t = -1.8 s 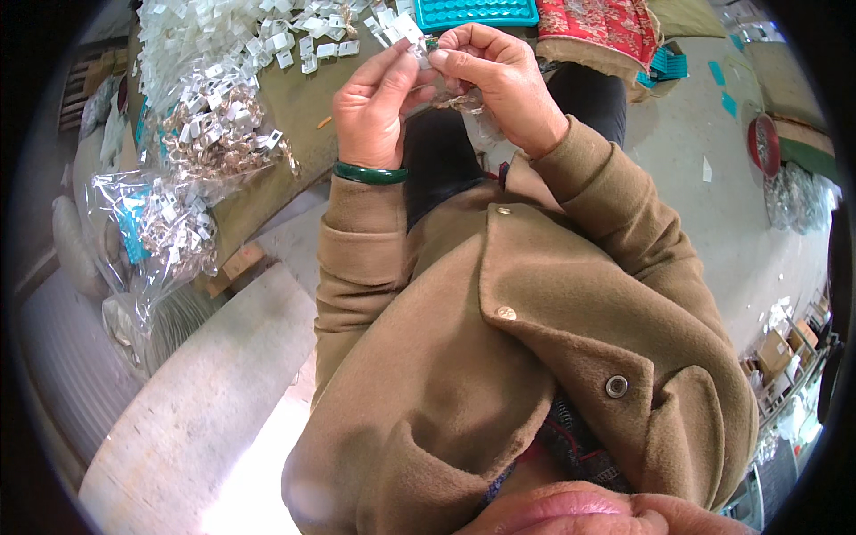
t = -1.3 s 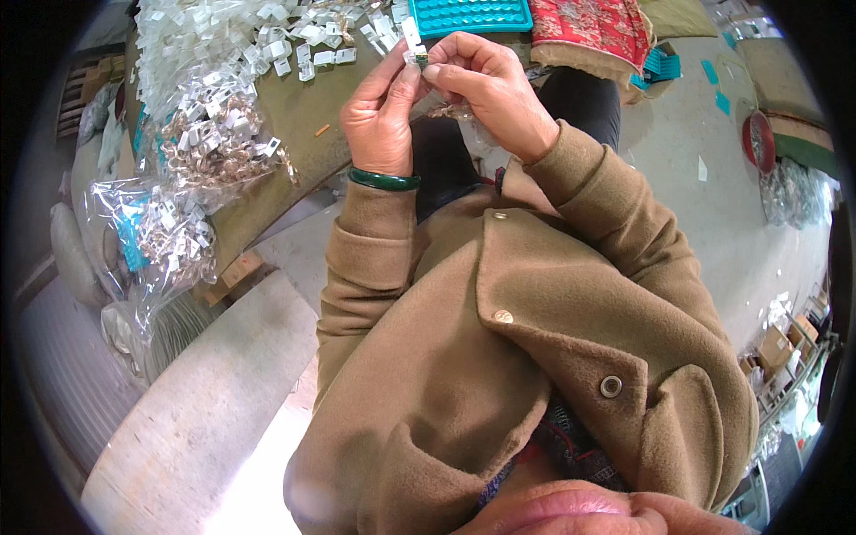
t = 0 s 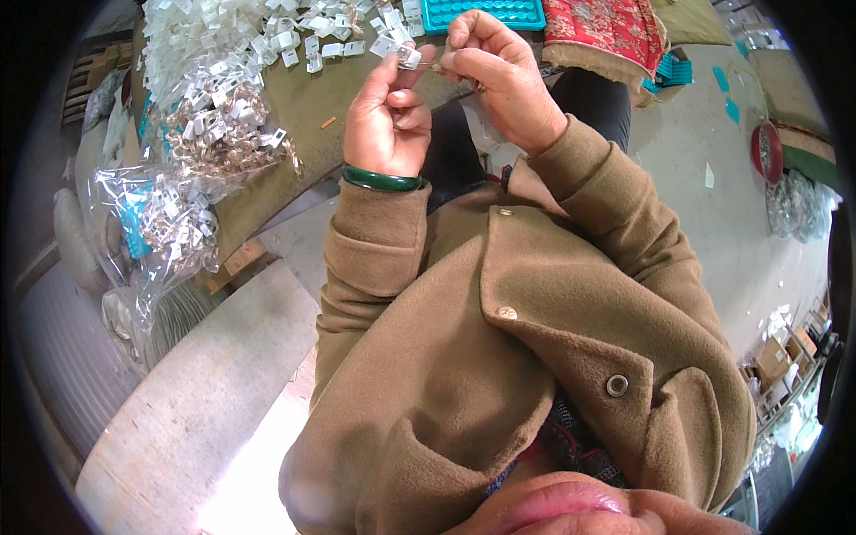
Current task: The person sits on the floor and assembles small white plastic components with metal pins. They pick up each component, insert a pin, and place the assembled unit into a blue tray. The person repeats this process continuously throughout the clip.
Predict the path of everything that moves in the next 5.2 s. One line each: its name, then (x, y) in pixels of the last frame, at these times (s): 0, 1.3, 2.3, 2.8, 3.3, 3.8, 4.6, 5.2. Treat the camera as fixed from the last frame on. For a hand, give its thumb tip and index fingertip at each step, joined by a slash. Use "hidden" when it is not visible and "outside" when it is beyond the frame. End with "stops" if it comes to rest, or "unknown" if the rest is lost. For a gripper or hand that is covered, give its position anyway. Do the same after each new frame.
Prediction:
white plastic battery case: (408, 59) (425, 53) (419, 41) (423, 36) (421, 57) (424, 62) (432, 60) (459, 60)
coiled LED wire string: (455, 72) (460, 77) (452, 73) (450, 82) (460, 85) (465, 85) (467, 91) (495, 95)
empty blue battery tray: (483, 13) (483, 13) (483, 13) (483, 13) (483, 13) outside (743, 19) hidden
left hand: (385, 57)/(405, 46) (419, 60)/(426, 51) (413, 56)/(420, 45) (422, 60)/(423, 43) (413, 62)/(425, 60) (413, 68)/(422, 65) (419, 61)/(430, 59) (448, 65)/(461, 62)
right hand: (449, 52)/(451, 47) outside (435, 24)/(435, 14) (445, 59)/(438, 47) (491, 30)/(481, 9) (498, 12)/(501, 5) (751, 29)/(752, 33) (746, 55)/(741, 49)

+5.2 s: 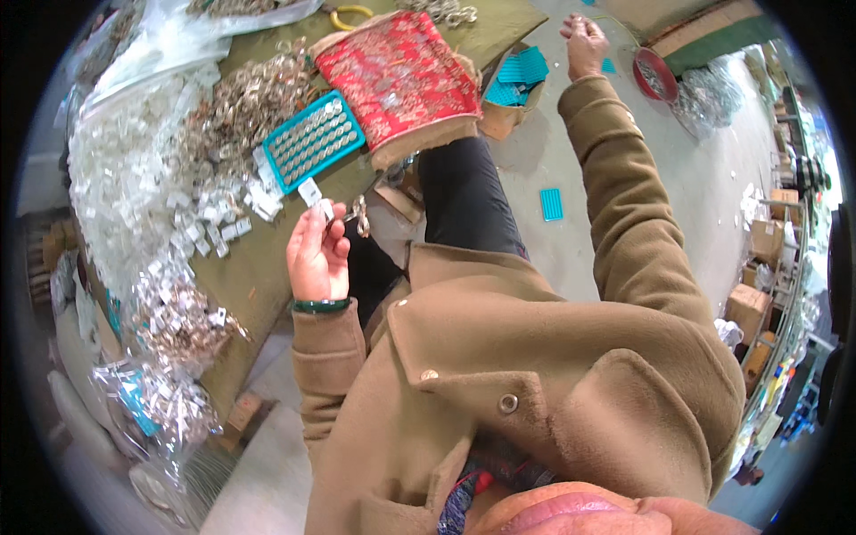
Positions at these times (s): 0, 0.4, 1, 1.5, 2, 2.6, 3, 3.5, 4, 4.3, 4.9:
white plastic battery case: (320, 202) (319, 199) (320, 197) (332, 177) (334, 182) (342, 193) (345, 198) (330, 216) (371, 196) (364, 175) (372, 164)
coiled LED wire string: (360, 215) (356, 220) (359, 222) (378, 165) (378, 186) (378, 216) (379, 235) (390, 229) (401, 222) (380, 226) (379, 217)
left hand: (313, 211)/(322, 202) (320, 213)/(325, 203) (325, 213)/(328, 203) (337, 199)/(339, 187) (340, 202)/(336, 186) (327, 212)/(339, 194) (326, 211)/(339, 202) (308, 215)/(343, 218) (368, 200)/(380, 188) (362, 179)/(377, 172) (356, 163)/(380, 157)
right hand: (569, 14)/(564, 11) (371, 92)/(364, 85) (359, 132)/(359, 125) (348, 179)/(342, 170) (347, 195)/(338, 183) (336, 192)/(336, 200) (342, 196)/(329, 196) (350, 221)/(324, 207) (411, 114)/(407, 103) (405, 102)/(414, 97) (407, 104)/(406, 102)

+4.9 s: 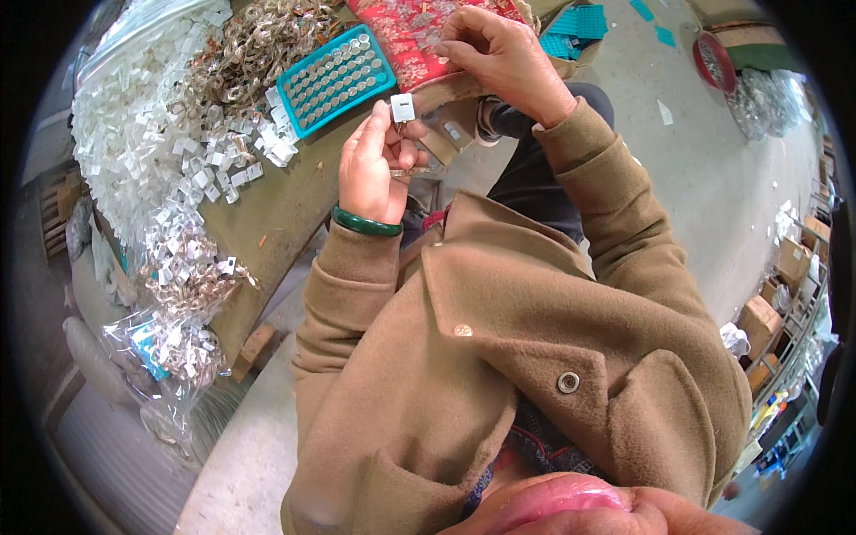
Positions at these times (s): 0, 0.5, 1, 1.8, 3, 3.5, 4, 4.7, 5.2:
white plastic battery case: (403, 108) (391, 120) (373, 128) (348, 155) (253, 225) (274, 211) (304, 201) hidden hidden
coiled LED wire string: (407, 169) (406, 181) (393, 192) (367, 203) (299, 235) hidden hidden hidden (333, 251)
white plastic battery case: (246, 175) (246, 175) (246, 175) (246, 175) (246, 175) (246, 175) (246, 175) (252, 165) (298, 182)
coiled LED wire string: hidden hidden hidden hidden (232, 167) (274, 176) (321, 165) (334, 230) (333, 215)
left hand: (383, 107)/(412, 101) (370, 123)/(401, 112) (349, 133)/(379, 121) (330, 153)/(350, 149) (251, 203)/(251, 193) (276, 184)/(268, 183) (319, 175)/(317, 168) (252, 178)/(242, 169) (284, 193)/(287, 175)
right hand: (449, 44)/(448, 43) (426, 44)/(415, 38) (398, 96)/(384, 99) (361, 147)/(357, 139) (249, 143)/(245, 142) (256, 172)/(249, 159) (321, 162)/(317, 159) (316, 198)/(322, 194) (305, 178)/(300, 182)

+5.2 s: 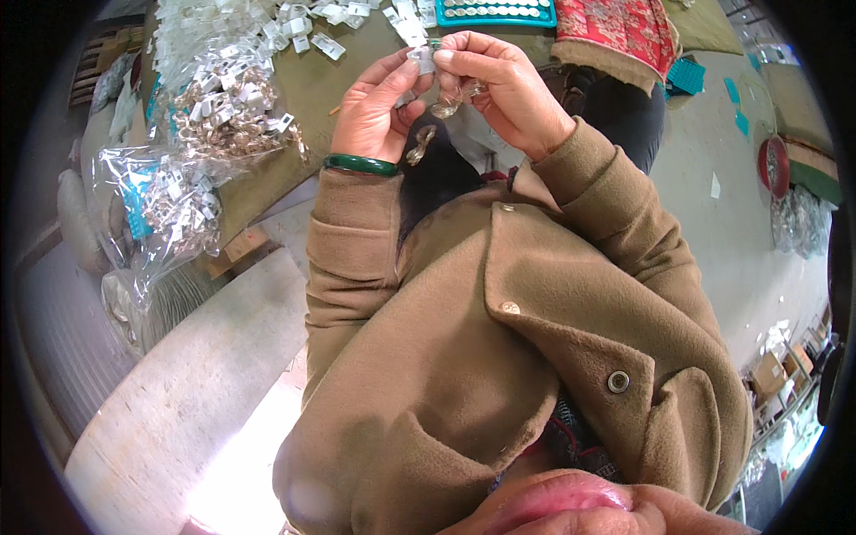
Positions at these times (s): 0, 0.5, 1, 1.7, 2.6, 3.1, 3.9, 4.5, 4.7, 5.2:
white plastic battery case: hidden (392, 85) (400, 88) (410, 92) (469, 105) (460, 87) (469, 85) (472, 96) (463, 90) (465, 93)
coiled LED wire string: (420, 144) (430, 131) (440, 133) (452, 135) (478, 135) (482, 125) (493, 122) (483, 129) stops
white plastic battery case: (421, 59) (424, 41) (438, 43) (427, 47) (480, 60) (478, 36) (488, 31) (493, 42) (485, 40) (481, 40)
coiled LED wire string: (452, 102) (453, 108) (464, 106) (485, 74) (521, 100) (516, 87) (525, 83) (515, 96) (520, 85) (516, 86)
left hand: (402, 62)/(408, 50) (419, 64)/(417, 44) (437, 62)/(436, 52) (405, 45)/(418, 46) (478, 74)/(481, 66) (466, 52)/(478, 46) (480, 47)/(485, 41) (489, 58)/(490, 50) (474, 50)/(481, 50) (470, 49)/(480, 53)
right hand: (444, 53)/(435, 55) (445, 65)/(440, 69) (449, 69)/(443, 65) (463, 68)/(465, 60) (546, 6)/(549, 4) (539, 15)/(547, 13) (541, 17)/(543, 11) (507, 63)/(510, 54) (527, 18)/(520, 12) (519, 14)/(525, 13)

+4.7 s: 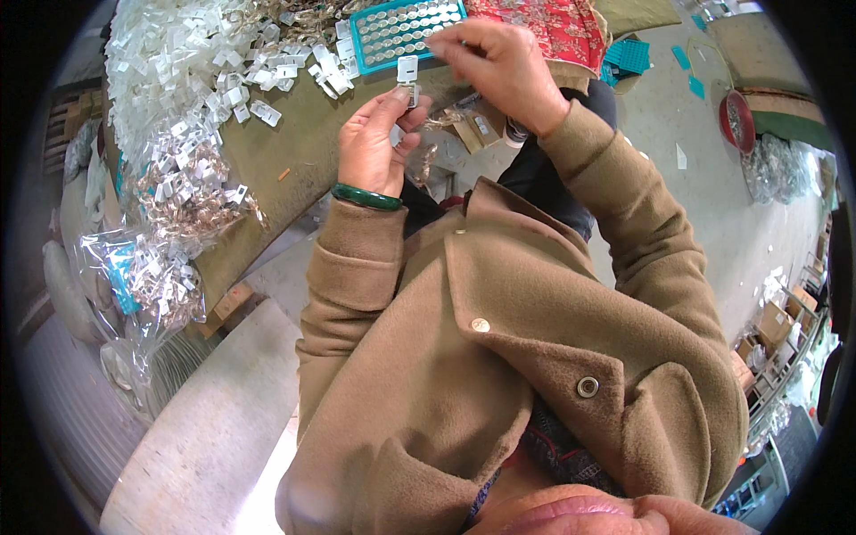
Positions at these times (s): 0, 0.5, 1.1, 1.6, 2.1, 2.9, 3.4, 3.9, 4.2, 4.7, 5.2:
white plastic battery case: (396, 135) (399, 137) (400, 141) (397, 142) (394, 144) (426, 141) (446, 139) (441, 134) (429, 129) (405, 144) (399, 150)
coiled LED wire string: (425, 163) (423, 166) (420, 169) (420, 166) (428, 164) (459, 179) (467, 180) (462, 181) (456, 170) (442, 184) (425, 177)
white plastic battery case: (408, 80) (405, 81) (402, 78) (402, 81) (397, 74) (408, 97) (465, 104) (459, 85) (445, 78) (419, 91) (408, 100)
coiled LED wire string: (449, 118) (447, 119) (438, 121) hidden hidden (444, 124) (472, 164) (463, 148) (461, 137) (432, 152) (423, 149)
left hand: (399, 93)/(406, 90) (395, 92)/(406, 93) (409, 99)/(410, 89) (407, 103)/(403, 85) (391, 103)/(400, 95) (381, 93)/(408, 88) (442, 93)/(465, 97) (445, 79)/(469, 85) (424, 73)/(454, 74) (392, 90)/(419, 97) (392, 91)/(408, 104)
right hand: (443, 49)/(436, 43) (437, 45)/(443, 42) (416, 85)/(416, 73) (419, 99)/(419, 90) (392, 88)/(394, 98) (420, 117)/(392, 83) (478, 116)/(460, 90) (504, 32)/(496, 22) (488, 55)/(469, 42) (434, 86)/(433, 81) (428, 96)/(424, 93)

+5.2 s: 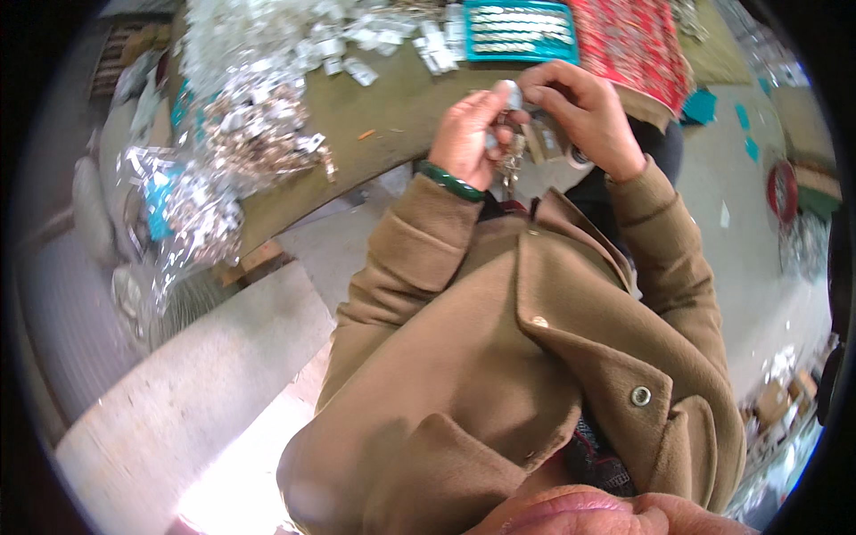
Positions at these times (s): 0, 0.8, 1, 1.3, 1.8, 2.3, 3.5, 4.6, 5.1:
white plastic battery case: (360, 71) (360, 71) (360, 71) (360, 71) (382, 84) (406, 109) (411, 89) (452, 93) (462, 82)
coiled LED wire string: hidden hidden hidden hidden hidden hidden (454, 97) (499, 111) (512, 146)
left hand: (498, 82)/(508, 99) (393, 87)/(410, 98) (263, 79)/(250, 68) (348, 87)/(340, 71) (402, 80)/(377, 81) (392, 106)/(400, 88) (436, 91)/(445, 91) (478, 97)/(476, 90) (452, 70)/(473, 63)
right hand: (533, 96)/(528, 92) (485, 77)/(482, 73) (469, 72)/(464, 67) (445, 54)/(460, 50) (433, 76)/(445, 62) (451, 2)/(465, 4) (476, 99)/(467, 78) (500, 81)/(498, 75) (496, 102)/(494, 97)

